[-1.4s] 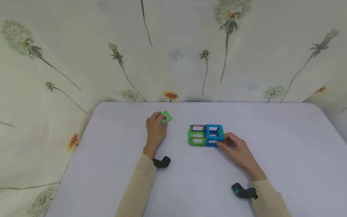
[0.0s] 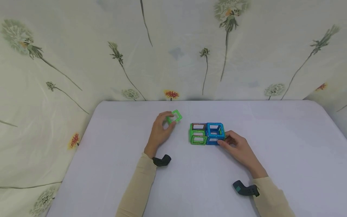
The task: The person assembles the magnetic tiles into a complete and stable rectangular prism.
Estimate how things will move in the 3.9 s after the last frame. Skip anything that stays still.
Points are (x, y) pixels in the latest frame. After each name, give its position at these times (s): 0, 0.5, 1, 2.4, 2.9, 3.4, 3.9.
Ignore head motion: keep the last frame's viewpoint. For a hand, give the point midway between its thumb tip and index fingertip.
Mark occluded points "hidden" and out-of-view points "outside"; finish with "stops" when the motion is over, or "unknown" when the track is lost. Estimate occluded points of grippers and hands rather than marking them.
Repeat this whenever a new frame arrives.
green square magnetic tile: (175, 118) (181, 118) (186, 121) (197, 126) (198, 128) stops
left hand: (182, 119) (187, 120) (192, 122) (203, 128) (205, 130) stops

